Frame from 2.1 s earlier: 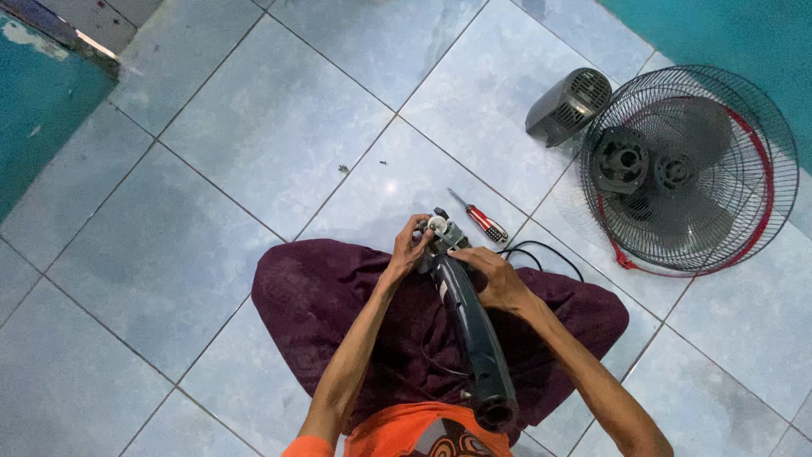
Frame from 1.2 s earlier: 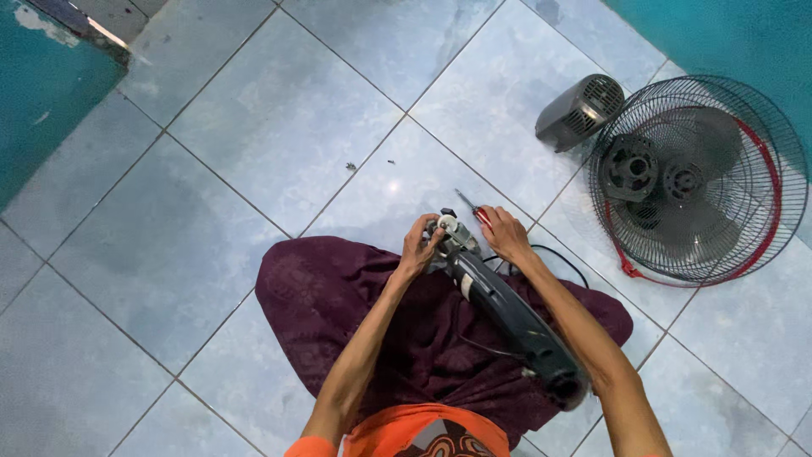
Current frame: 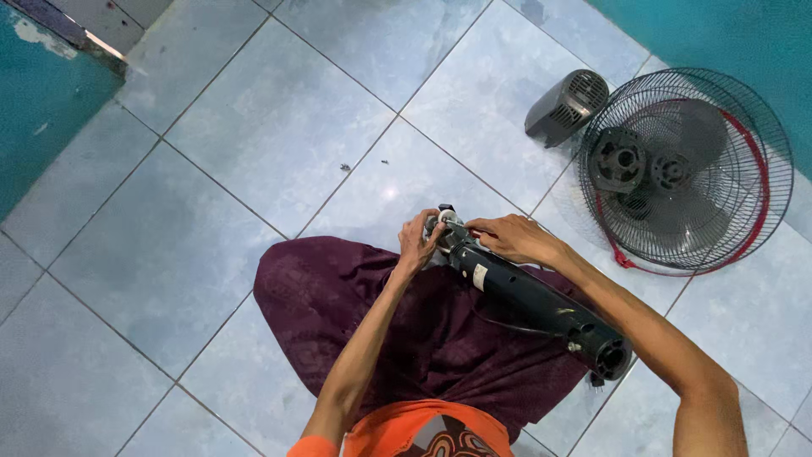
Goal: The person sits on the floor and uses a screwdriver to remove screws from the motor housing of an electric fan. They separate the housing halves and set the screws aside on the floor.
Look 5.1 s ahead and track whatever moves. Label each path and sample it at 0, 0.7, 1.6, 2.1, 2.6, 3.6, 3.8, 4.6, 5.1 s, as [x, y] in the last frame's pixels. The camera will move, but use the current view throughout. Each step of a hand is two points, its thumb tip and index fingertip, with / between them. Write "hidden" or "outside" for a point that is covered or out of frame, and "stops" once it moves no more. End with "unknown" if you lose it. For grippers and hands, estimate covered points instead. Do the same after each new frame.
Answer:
black fan stand with motor: [513, 287] [522, 283] [527, 281] [528, 280] [521, 277] [526, 282] stops
red-handled screwdriver: [477, 231] [475, 230] [473, 222] [474, 222] [462, 223] [466, 224] [463, 223] [466, 220] [467, 229]
right hand: [481, 237]/[469, 225] [477, 236]/[465, 223] [478, 228]/[474, 218] [476, 229]/[474, 218] [465, 220]/[485, 224] [469, 236]/[477, 227] [470, 236]/[468, 221] [466, 233]/[476, 213] [469, 245]/[458, 218]

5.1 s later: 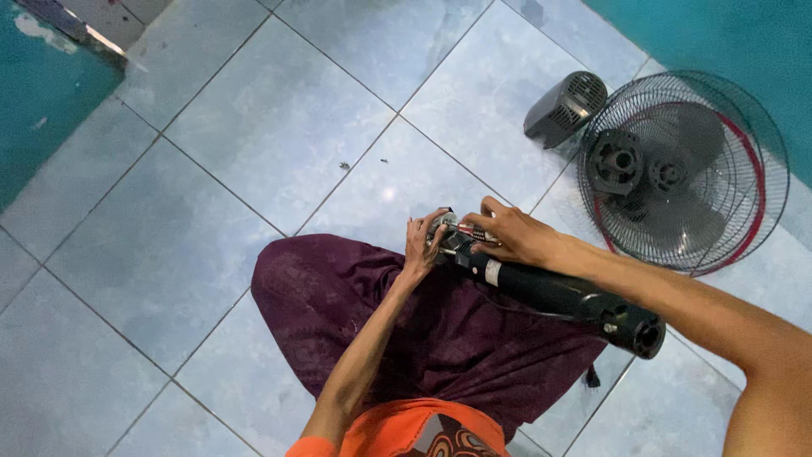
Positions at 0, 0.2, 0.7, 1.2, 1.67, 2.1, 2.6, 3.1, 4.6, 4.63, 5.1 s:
black fan stand with motor: [533, 284] [533, 284] [534, 280] [530, 280] [528, 278] [526, 275] [523, 270] [525, 278] stops
right hand: [473, 248]/[462, 221] [475, 242]/[489, 230] [475, 229]/[499, 224] [475, 249]/[476, 204] [478, 248]/[475, 222] [490, 244]/[468, 222] [487, 239]/[463, 223] [479, 243]/[472, 223] [475, 244]/[474, 198] [476, 239]/[475, 207] [488, 245]/[480, 224]

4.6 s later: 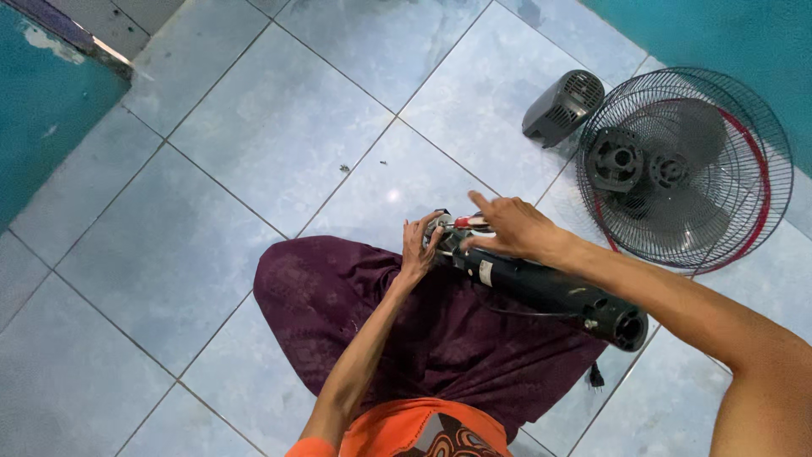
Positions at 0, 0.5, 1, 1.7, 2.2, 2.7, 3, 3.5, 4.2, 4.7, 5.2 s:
black fan stand with motor: [523, 282] [527, 282] [521, 277] [515, 265] [498, 250] [499, 247] [502, 247] [499, 253] [501, 256] stops
red-handled screwdriver: [466, 223] [467, 230] [459, 225] [465, 212] [450, 200] [454, 198] [460, 201] [496, 205] [480, 203] [489, 206] [489, 206]
left hand: [442, 230]/[440, 214] [438, 229]/[437, 214] [437, 229]/[436, 214] [431, 216]/[430, 201] [422, 205]/[422, 191] stops
right hand: [471, 240]/[470, 208] [483, 246]/[475, 226] [477, 235]/[454, 225] [471, 215]/[482, 211] [452, 218]/[449, 189] [456, 214]/[454, 186] [480, 210]/[462, 191] [497, 218]/[490, 199] [482, 213]/[490, 197] [434, 207]/[422, 194] [433, 200]/[428, 197]

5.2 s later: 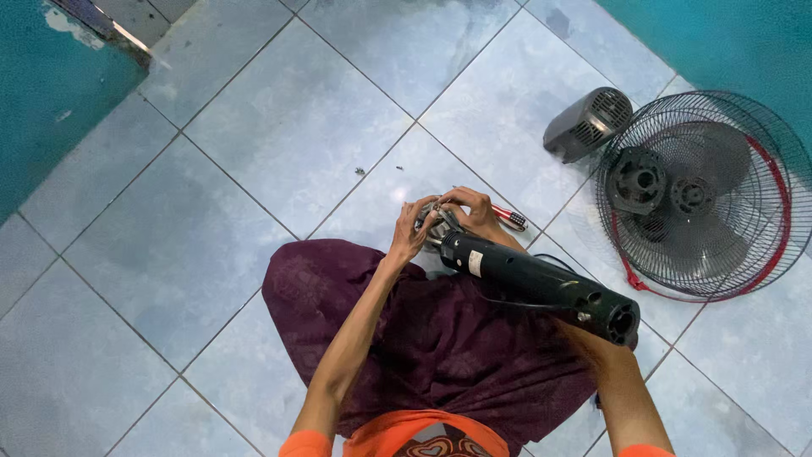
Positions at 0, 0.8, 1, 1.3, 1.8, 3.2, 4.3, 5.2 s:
black fan stand with motor: [510, 270] [509, 275] [507, 280] [510, 284] [511, 285] [511, 285] [491, 312] [474, 317]
small metal screw: hidden [441, 181] [429, 171] [417, 161] [412, 156] stops
left hand: [436, 213]/[436, 198] [436, 213]/[437, 198] [438, 213]/[438, 197] [437, 213]/[437, 197] [437, 212]/[438, 197] [428, 209]/[438, 197] [450, 226]/[455, 189] [453, 252]/[435, 195]
right hand: [445, 204]/[441, 200] [443, 182]/[444, 178] [430, 174]/[431, 169] [418, 166]/[419, 162] [417, 158]/[417, 151] [471, 228]/[473, 219] [461, 266]/[467, 220] [449, 286]/[475, 227]

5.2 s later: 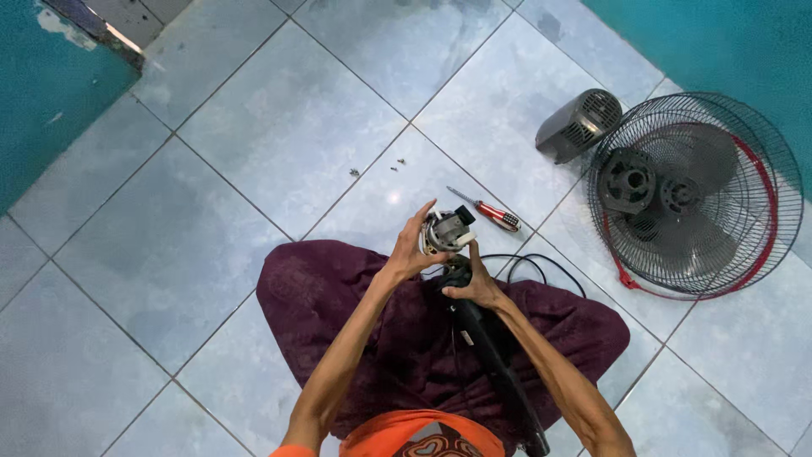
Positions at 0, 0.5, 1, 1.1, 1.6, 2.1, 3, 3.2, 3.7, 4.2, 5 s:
red-handled screwdriver: [487, 211] [487, 211] [487, 211] [487, 211] [488, 206] [490, 197] [479, 217] [478, 219] [483, 219] [504, 215] [509, 234]
left hand: [451, 257]/[434, 201] [450, 258]/[441, 214] [449, 256]/[440, 212] [449, 255]/[439, 213] [450, 256]/[432, 208] [450, 259]/[444, 216] [454, 258]/[445, 215] [454, 258]/[445, 217] [453, 258]/[445, 219] [451, 264]/[427, 210] [453, 263]/[434, 217]
right hand: [447, 290]/[472, 232] [439, 294]/[468, 232] [456, 266]/[478, 231] [457, 255]/[472, 231] [488, 226]/[492, 209] [487, 204]/[492, 190] [457, 230]/[462, 214] [456, 227]/[458, 216] [459, 225]/[460, 220] [503, 216]/[486, 196] [516, 242]/[495, 228]

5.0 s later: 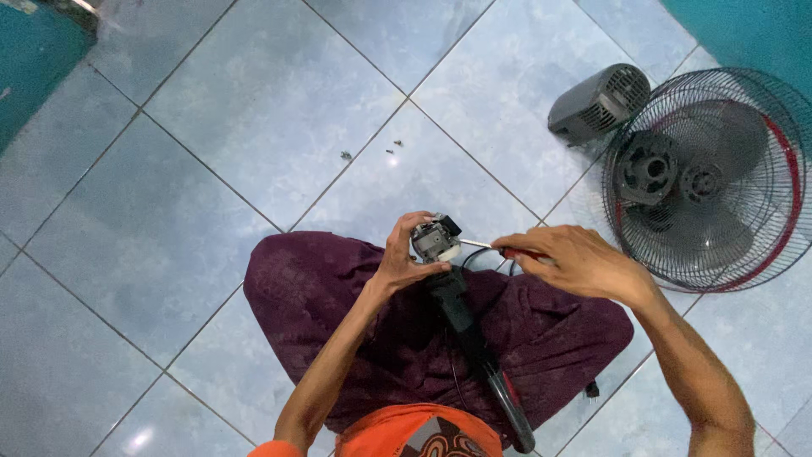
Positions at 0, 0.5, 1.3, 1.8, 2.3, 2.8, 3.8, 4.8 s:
red-handled screwdriver: [510, 251] [466, 236] hidden hidden [458, 229] [478, 216] [466, 220] [457, 223]
left hand: [449, 268]/[429, 219] [452, 266]/[423, 209] [455, 260]/[439, 214] [450, 259]/[434, 214] [447, 261]/[435, 212] [450, 254]/[439, 208] [443, 251]/[432, 209] [433, 256]/[426, 214]
right hand: [517, 260]/[495, 239] [486, 251]/[472, 234] [471, 232]/[469, 227] [470, 232]/[466, 224] [462, 228]/[457, 210] [469, 223]/[469, 211] [459, 224]/[447, 211] [454, 225]/[445, 215]

